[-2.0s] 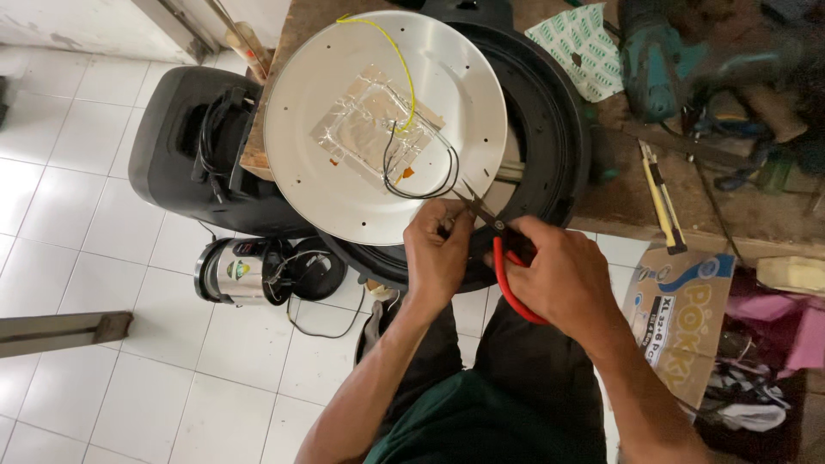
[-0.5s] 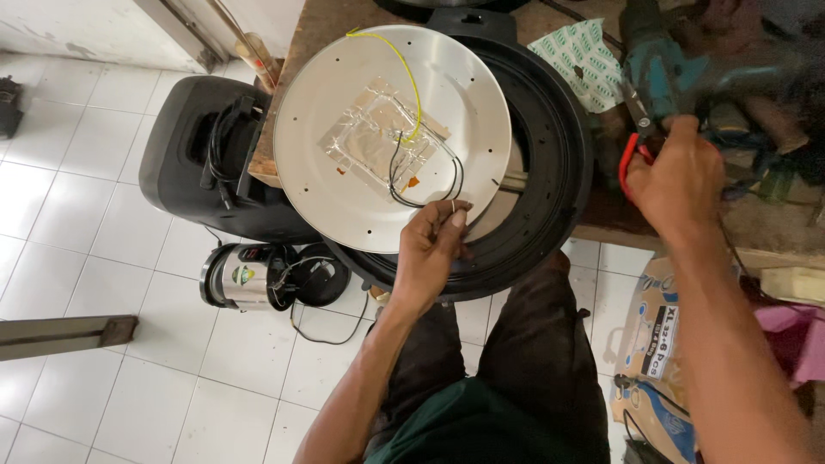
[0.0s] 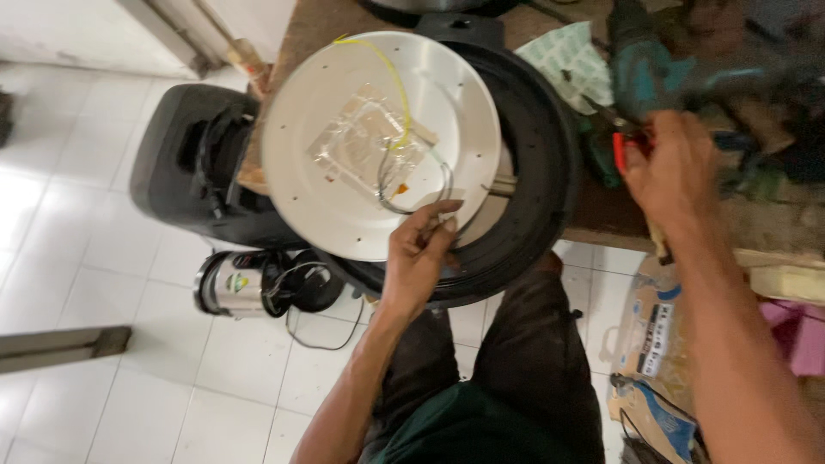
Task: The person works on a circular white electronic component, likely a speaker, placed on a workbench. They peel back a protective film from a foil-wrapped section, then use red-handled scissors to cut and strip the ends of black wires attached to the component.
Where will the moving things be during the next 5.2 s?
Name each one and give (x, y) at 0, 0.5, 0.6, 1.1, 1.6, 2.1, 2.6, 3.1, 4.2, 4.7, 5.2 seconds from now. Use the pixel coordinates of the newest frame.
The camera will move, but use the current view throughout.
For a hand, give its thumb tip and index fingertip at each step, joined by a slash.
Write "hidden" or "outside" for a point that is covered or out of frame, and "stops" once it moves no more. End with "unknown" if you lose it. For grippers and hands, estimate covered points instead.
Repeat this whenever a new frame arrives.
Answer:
red-handled scissors: (624, 134) (624, 114) stops
yellow utility knife: (657, 238) (657, 238) (638, 184) (698, 203) (498, 233) (467, 236) (477, 230) (509, 197) (449, 231) (482, 200) (472, 210)
left hand: (454, 223)/(461, 206) (448, 221)/(454, 217) (450, 222)/(454, 217) (449, 223)/(456, 220) (459, 229)/(462, 225) (467, 239)/(466, 235) (461, 234)/(463, 231) (455, 234)/(456, 233) (462, 235)/(464, 246) (454, 223)/(463, 227) (454, 229)/(457, 235)
right hand: (633, 151)/(648, 124) (662, 153)/(668, 158) (644, 203)/(655, 176) (702, 232)/(708, 208) (517, 242)/(500, 216) (480, 239)/(472, 223) (486, 241)/(478, 216) (532, 210)/(521, 189) (476, 230)/(464, 223) (508, 216)/(499, 197) (493, 216)/(482, 203)

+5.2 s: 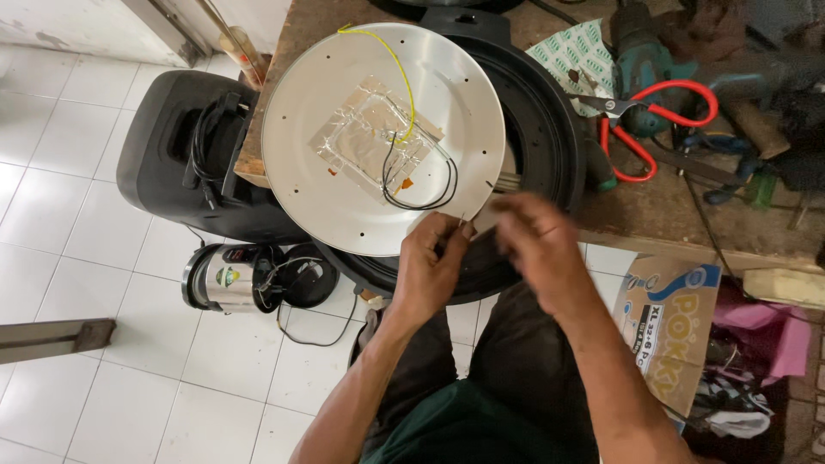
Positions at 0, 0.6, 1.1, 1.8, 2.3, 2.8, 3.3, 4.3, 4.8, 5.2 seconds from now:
yellow utility knife: (500, 206) (487, 216) (502, 204) (485, 216) (475, 221) (490, 213) (517, 182) (475, 217) (509, 194) (476, 220)
left hand: (465, 227)/(468, 233) (467, 226)/(473, 227) (477, 231)/(477, 227) (465, 219)/(467, 216) (471, 225)/(475, 222) (465, 221)/(470, 218) (463, 226)/(467, 225) (471, 224)/(474, 221) (463, 219)/(466, 218) (463, 221)/(471, 224)
right hand: (505, 215)/(494, 201) (486, 220)/(477, 202) (484, 212)/(484, 227) (497, 224)/(489, 203) (482, 221)/(473, 214) (501, 224)/(488, 199) (536, 188)/(528, 173) (487, 219)/(475, 209) (520, 201)/(511, 186) (482, 225)/(470, 212)

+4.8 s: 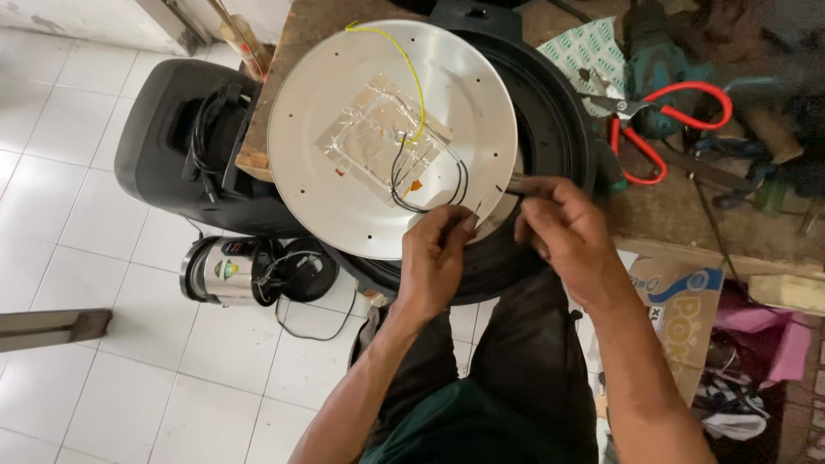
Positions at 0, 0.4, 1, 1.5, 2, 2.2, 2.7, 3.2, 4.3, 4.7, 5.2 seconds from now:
yellow utility knife: (518, 193) (484, 220) (513, 194) (493, 226) (499, 205) (505, 197) (471, 217) (521, 189) (491, 202) (470, 212) (526, 188)
left hand: (470, 218)/(474, 216) (469, 220)/(478, 222) (464, 221)/(471, 219) (477, 227)/(482, 225) (480, 232)/(488, 229) (471, 224)/(480, 220) (466, 222)/(475, 226) (464, 228)/(472, 229) (456, 215)/(466, 219) (459, 218)/(466, 222) (483, 217)/(476, 205)
right hand: (530, 201)/(520, 184) (490, 224)/(478, 211) (515, 202)/(517, 185) (493, 230)/(498, 234) (493, 209)/(502, 231) (500, 204)/(501, 213) (480, 226)/(475, 216) (536, 184)/(530, 169) (490, 208)/(483, 197) (474, 213)/(465, 207) (517, 195)/(511, 178)

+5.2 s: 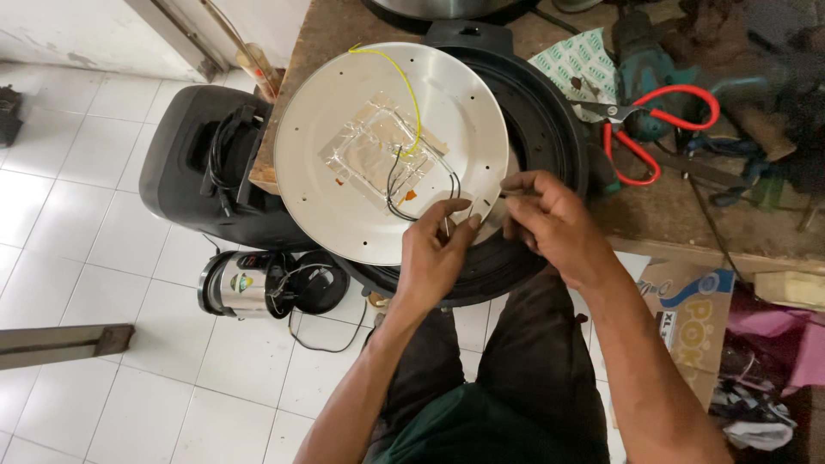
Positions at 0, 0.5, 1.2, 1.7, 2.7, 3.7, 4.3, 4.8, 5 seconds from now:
yellow utility knife: (513, 192) (477, 214) (502, 209) hidden hidden (656, 173) stops
thin black wires: (427, 209) (428, 214) (425, 214) (425, 217) (424, 218) (426, 222) (442, 220) (452, 190) (456, 190)
left hand: (475, 222)/(470, 211) (474, 226)/(480, 225) (469, 221)/(472, 222) (471, 229)/(471, 239) (471, 232)/(470, 233) (390, 198)/(384, 190) (440, 211)/(438, 206) (460, 207)/(467, 206) (464, 209)/(473, 207)
right hand: (507, 200)/(501, 184) (484, 217)/(474, 210) (502, 220)/(497, 200) (503, 209)/(493, 196) (566, 167)/(561, 156) (471, 223)/(463, 208) (474, 218)/(470, 211) (484, 213)/(480, 208) (488, 213)/(484, 208)

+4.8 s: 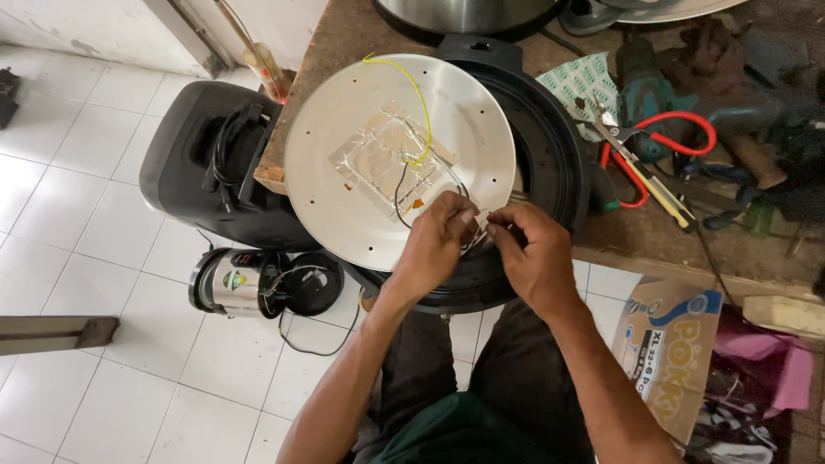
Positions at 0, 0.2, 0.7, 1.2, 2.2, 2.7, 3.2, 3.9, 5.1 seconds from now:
left hand: (468, 213)/(475, 213) (472, 215)/(480, 214) (483, 223)/(493, 220) (482, 235)/(487, 221) (489, 231)/(495, 227) stops
right hand: (491, 221)/(488, 215) (497, 220)/(493, 215) (494, 221)/(494, 221) (494, 225)/(494, 226) (494, 227)/(497, 235) (507, 225)/(499, 212) (506, 232)/(500, 220) (499, 237)/(496, 240) (506, 237)/(496, 223)

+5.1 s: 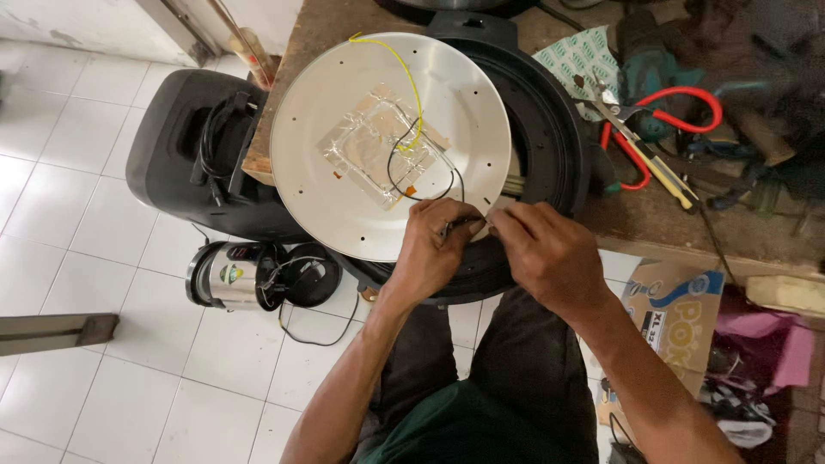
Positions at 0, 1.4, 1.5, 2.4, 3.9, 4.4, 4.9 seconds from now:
thin black wires: (447, 192) (449, 193) (450, 191) (449, 193) (458, 205) (456, 206) (451, 208)
left hand: (480, 221)/(485, 217) (483, 220)/(488, 216) (483, 223)/(488, 219) (486, 221)/(488, 216) (462, 245)/(452, 200) (419, 217)/(422, 187) (398, 176)/(401, 159)
right hand: (498, 225)/(487, 211) (492, 224)/(493, 216) (493, 226)/(495, 222) (501, 228)/(499, 227) (507, 212)/(504, 219) (500, 222)/(504, 226) (483, 226)/(486, 239)

